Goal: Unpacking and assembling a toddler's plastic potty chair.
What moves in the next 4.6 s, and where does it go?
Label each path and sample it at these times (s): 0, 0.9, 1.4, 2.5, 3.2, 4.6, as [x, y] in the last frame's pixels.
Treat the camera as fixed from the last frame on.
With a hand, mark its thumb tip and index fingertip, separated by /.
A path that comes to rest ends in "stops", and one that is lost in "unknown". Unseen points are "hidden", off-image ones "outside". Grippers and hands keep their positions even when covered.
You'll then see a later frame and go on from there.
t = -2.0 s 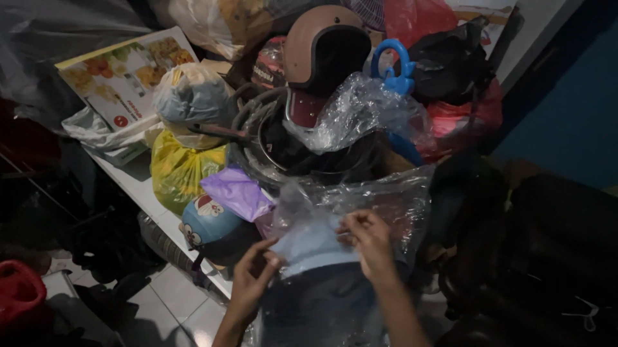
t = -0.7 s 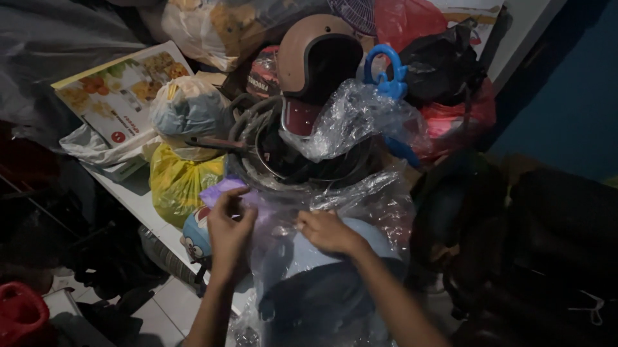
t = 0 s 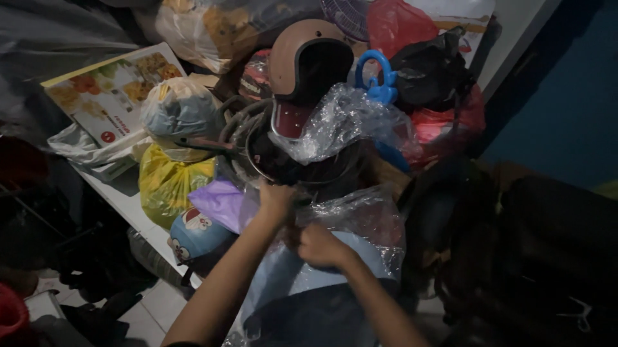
blue potty seat with cream pad: [321, 287] [337, 290] [333, 289] [323, 281] [309, 289] [317, 287]
clear plastic seat wrapper: [323, 231] [326, 254] [326, 246] [311, 235] [284, 240] [318, 244]
left hand: [289, 194]/[288, 193] [320, 257]/[329, 244] [301, 237]/[306, 214] [307, 212]/[303, 184] [321, 291]/[316, 257] [321, 256]/[281, 214]
right hand: [293, 244]/[291, 238] [340, 236]/[334, 233] [402, 249]/[404, 252] [337, 272]/[337, 266] [244, 234]/[227, 204] [352, 249]/[349, 246]

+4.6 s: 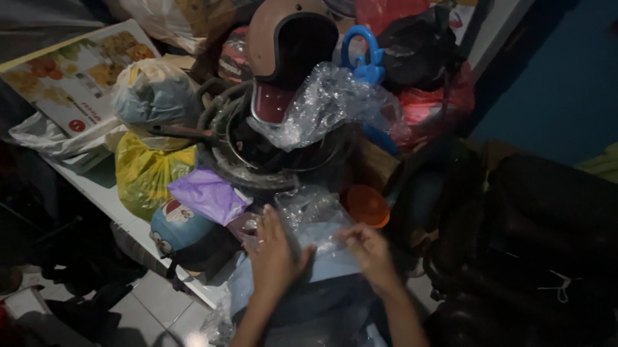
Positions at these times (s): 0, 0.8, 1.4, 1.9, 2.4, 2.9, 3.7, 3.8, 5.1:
clear plastic seat wrapper: [309, 236] [316, 231] [306, 239] [315, 229] [321, 228] [313, 239] stops
left hand: [313, 248]/[268, 206] [314, 246]/[270, 204] [319, 250]/[288, 198] [315, 248]/[302, 198] [311, 252]/[331, 228] [308, 251]/[304, 239] [312, 236]/[305, 241] [312, 235]/[305, 241] [310, 249]/[297, 208]
right hand: [345, 239]/[342, 236] [426, 242]/[421, 229] [315, 205]/[317, 190] [363, 199]/[353, 193] [368, 195]/[373, 190] [315, 244]/[315, 239] [331, 235]/[320, 229] [330, 234]/[324, 229] [331, 198]/[315, 228]

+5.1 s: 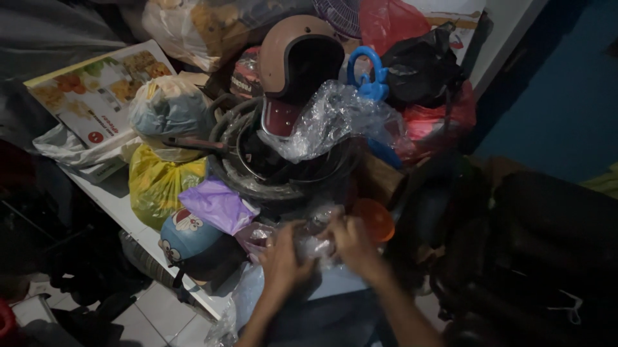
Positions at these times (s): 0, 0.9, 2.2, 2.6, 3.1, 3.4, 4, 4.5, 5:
blue potty seat with cream pad: [311, 299] [312, 295] [311, 303] [311, 303] [308, 303] [309, 305] [313, 303] [318, 305] [326, 309]
clear plastic seat wrapper: [314, 253] [324, 269] [322, 278] [325, 277] [326, 276] [328, 276] [321, 281] [326, 282] [330, 286]
left hand: [313, 260]/[301, 220] [329, 311]/[323, 260] [321, 277]/[319, 271] [324, 283]/[322, 277] [328, 285]/[322, 281] [343, 317]/[324, 264] [329, 319]/[317, 274] [333, 325]/[336, 274] [329, 322]/[342, 273]
right hand: [333, 210]/[317, 240] [352, 272]/[354, 258] [345, 263]/[338, 264] [350, 259]/[343, 259] [359, 257]/[350, 259] [385, 233]/[381, 231] [342, 300]/[343, 299] [342, 312]/[344, 307] [346, 339]/[344, 310]

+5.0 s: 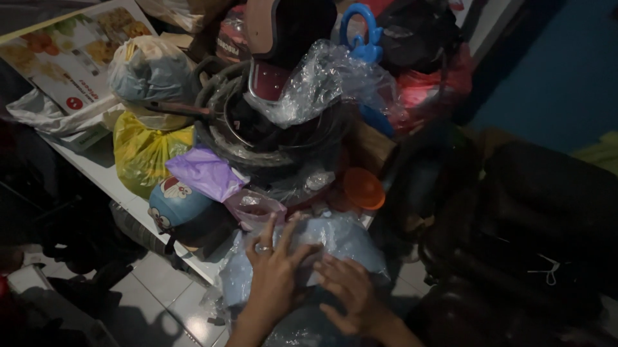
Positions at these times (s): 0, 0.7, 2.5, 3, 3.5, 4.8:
blue potty seat with cream pad: [304, 278] [355, 309] [100, 216] [93, 200] [11, 130] [83, 33]
clear plastic seat wrapper: [309, 255] [365, 290] [81, 130] [62, 121] outside outside
left hand: [307, 290]/[320, 243] [334, 330]/[333, 239] unknown
right hand: [324, 305]/[322, 278] [372, 326]/[357, 226] [200, 245]/[197, 250] [200, 225]/[193, 224] [123, 139]/[124, 131] [158, 89]/[177, 79]

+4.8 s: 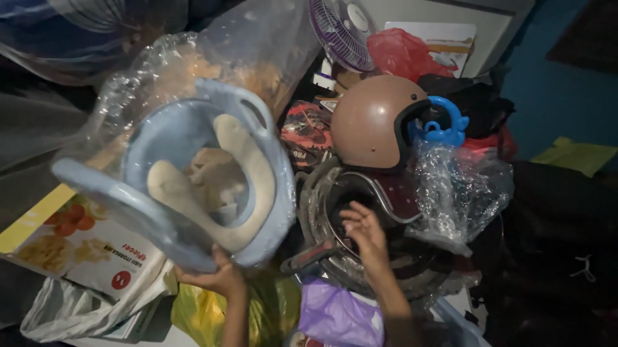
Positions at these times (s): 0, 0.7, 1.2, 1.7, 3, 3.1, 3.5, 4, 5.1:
blue potty seat with cream pad: [198, 178] [235, 172] [265, 92] [277, 67] [288, 93] stops
clear plastic seat wrapper: [179, 125] [229, 109] [266, 54] [280, 46] [288, 103] stops
left hand: [216, 248]/[176, 264] [162, 216]/[172, 220] [178, 130]/[167, 113] [243, 158]/[220, 134] [405, 326]/[411, 311] outside/[420, 330] outside/[383, 346] outside outside
right hand: [349, 227]/[351, 207] [322, 232]/[309, 219] [330, 139]/[308, 135] [328, 104]/[305, 106] outside/[482, 339] outside outside outside outside

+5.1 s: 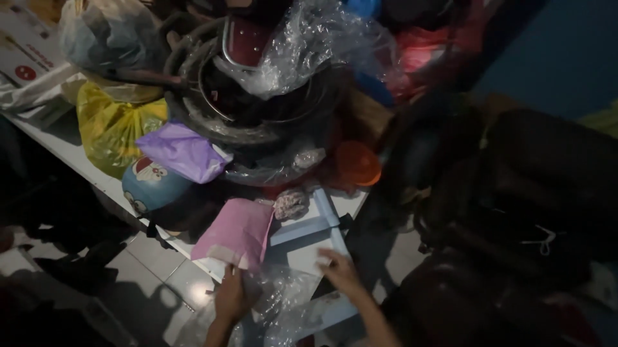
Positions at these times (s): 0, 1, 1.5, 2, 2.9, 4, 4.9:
blue step ladder frame: [314, 265] [390, 243] [374, 232] [348, 248] [257, 230] [255, 232] [265, 240]
loose clear plastic bag: [261, 308] [211, 299] [174, 331] [238, 303] [73, 234] stops
left hand: [259, 292]/[243, 272] [149, 263]/[138, 240] [287, 248]/[287, 231] [221, 230]/[214, 231] [190, 253]/[174, 203] [173, 219]/[155, 177] [161, 213]/[153, 201]
right hand: [317, 265]/[320, 252] [440, 272]/[448, 257] [418, 271]/[417, 267] [397, 285]/[402, 283] [320, 227]/[336, 214] [195, 198]/[197, 182] [195, 207]/[195, 196]

